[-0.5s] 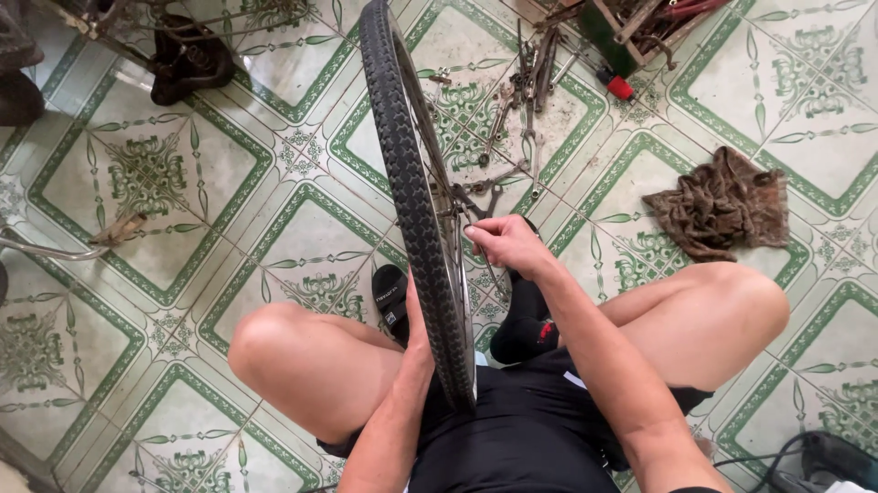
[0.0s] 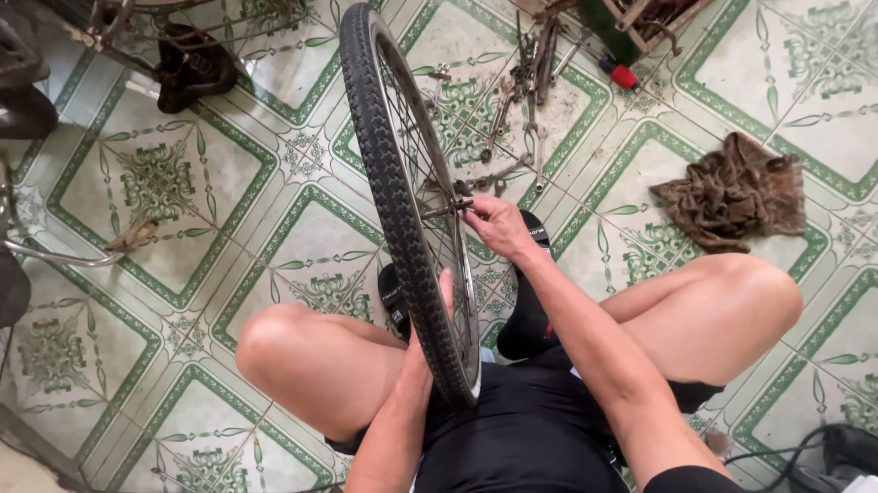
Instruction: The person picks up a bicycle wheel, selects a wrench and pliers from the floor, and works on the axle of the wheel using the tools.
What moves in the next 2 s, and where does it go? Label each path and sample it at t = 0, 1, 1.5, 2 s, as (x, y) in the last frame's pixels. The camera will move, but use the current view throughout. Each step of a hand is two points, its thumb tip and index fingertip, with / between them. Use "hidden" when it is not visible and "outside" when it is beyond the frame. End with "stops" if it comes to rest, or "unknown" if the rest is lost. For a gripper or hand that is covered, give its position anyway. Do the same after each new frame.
left hand: (449, 279)/(445, 292) (429, 267)/(440, 262) (425, 266)/(441, 267) (447, 272)/(448, 287)
right hand: (465, 216)/(463, 209) (469, 230)/(472, 249) (467, 226)/(467, 240) (468, 227)/(465, 234)

